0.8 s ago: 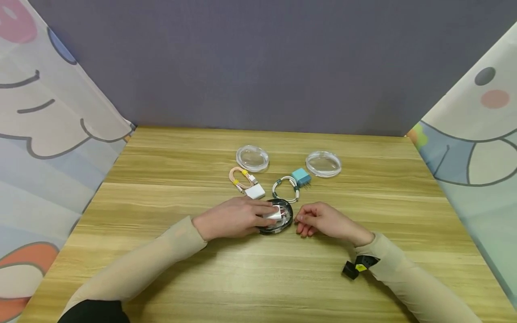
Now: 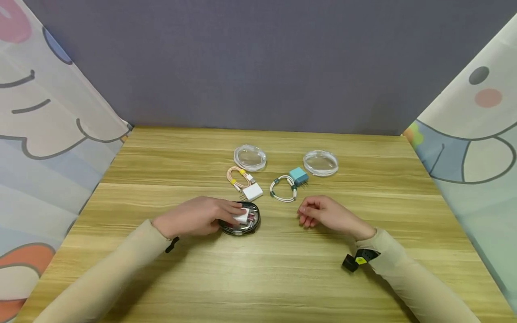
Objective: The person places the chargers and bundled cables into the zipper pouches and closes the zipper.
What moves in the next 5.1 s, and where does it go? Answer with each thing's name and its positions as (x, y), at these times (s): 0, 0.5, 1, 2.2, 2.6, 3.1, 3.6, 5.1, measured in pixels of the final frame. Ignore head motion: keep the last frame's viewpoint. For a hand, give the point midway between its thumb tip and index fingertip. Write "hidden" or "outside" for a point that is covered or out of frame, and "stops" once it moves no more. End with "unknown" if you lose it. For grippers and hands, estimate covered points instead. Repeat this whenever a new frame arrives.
black-rimmed clear zipper pouch: (240, 218) (218, 202) (206, 185) (193, 174) (188, 172) stops
left hand: (224, 227) (200, 211) (191, 197) (189, 178) (203, 170) (222, 167) (228, 166) (228, 170)
right hand: (300, 216) (303, 211) (297, 198) (265, 161) (260, 164) (259, 164) (257, 162) (262, 157)

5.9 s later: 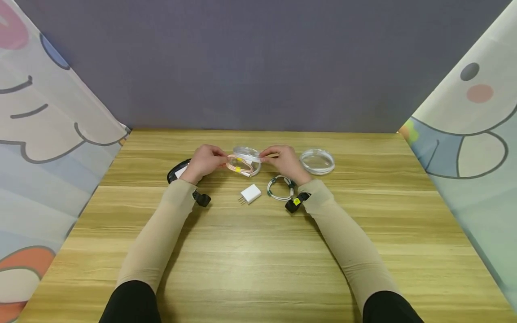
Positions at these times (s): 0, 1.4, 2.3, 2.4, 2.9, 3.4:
left hand: (227, 158) (237, 155) (237, 161) (235, 162) (239, 187) (249, 196)

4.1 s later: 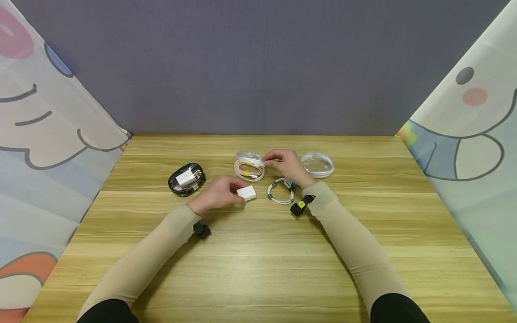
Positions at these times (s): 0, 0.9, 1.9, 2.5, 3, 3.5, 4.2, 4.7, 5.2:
white-rimmed clear zipper pouch: (250, 166) (252, 166) (249, 166) (249, 168) (248, 171) (248, 173) (246, 186) (250, 195) (254, 203)
pink coiled cable with yellow ties: (249, 170) (249, 170) (249, 170) (249, 172) (248, 175) (248, 177) (246, 191) (250, 200) (253, 208)
white charger plug: (246, 193) (246, 167) (247, 166) (248, 166) (245, 170) (245, 173) (244, 185) (248, 194) (251, 203)
left hand: (245, 198) (241, 168) (233, 159) (236, 165) (235, 169) (235, 174) (233, 189) (236, 198) (241, 205)
right hand: (262, 161) (262, 160) (261, 163) (260, 173) (257, 173) (257, 170) (256, 183) (263, 191) (281, 214)

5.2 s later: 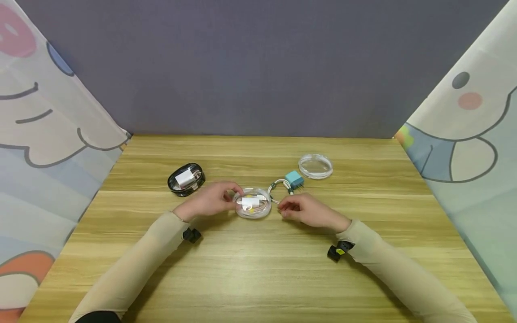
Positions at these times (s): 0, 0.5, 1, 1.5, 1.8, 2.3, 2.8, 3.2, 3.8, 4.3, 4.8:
white-rimmed clear zipper pouch: (253, 203) (261, 208) (263, 212) (264, 211) (265, 212) (264, 212) (264, 212) (264, 212) (265, 211) (268, 210) (268, 209)
pink coiled cable with yellow ties: (253, 208) (261, 213) (263, 216) (264, 216) (265, 217) (265, 217) (265, 217) (266, 216) (266, 216) (270, 215) (272, 213)
white charger plug: (250, 203) (258, 207) (261, 211) (261, 210) (263, 210) (264, 211) (264, 212) (264, 210) (265, 209) stops
left hand: (240, 205) (247, 210) (251, 212) (255, 217) (259, 221) (259, 223) (258, 222) (258, 222) (258, 220) stops
right hand: (280, 214) (275, 204) (275, 204) (277, 202) (276, 202) (277, 205) (280, 208) (284, 213) (286, 213) (283, 202) (287, 209)

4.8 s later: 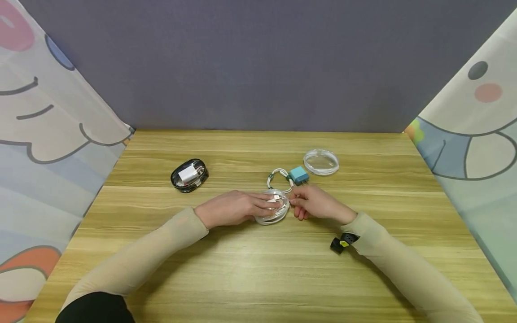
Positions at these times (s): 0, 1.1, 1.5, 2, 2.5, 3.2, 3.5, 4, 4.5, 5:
right hand: (291, 207) (289, 205) (285, 200) (288, 206) (289, 219) (288, 206) (287, 202) (289, 205) (295, 219) (293, 204)

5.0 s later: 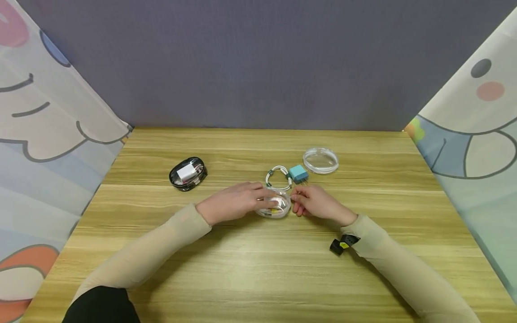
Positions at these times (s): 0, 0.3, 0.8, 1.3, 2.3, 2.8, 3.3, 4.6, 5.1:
white-rimmed clear zipper pouch: (273, 204) (272, 204) (273, 204) (273, 204) (273, 205) (272, 205) (273, 205) (240, 188) (228, 177)
pink coiled cable with yellow ties: (274, 209) (273, 209) (275, 209) (276, 209) (277, 208) (276, 208) (277, 208) (245, 190) (232, 179)
left hand: (267, 208) (269, 212) (267, 210) (268, 209) (267, 218) (266, 212) (266, 213) (236, 200) (224, 186)
right hand: (292, 203) (288, 197) (291, 201) (295, 207) (291, 201) (292, 203) (293, 214) (302, 199) (320, 169)

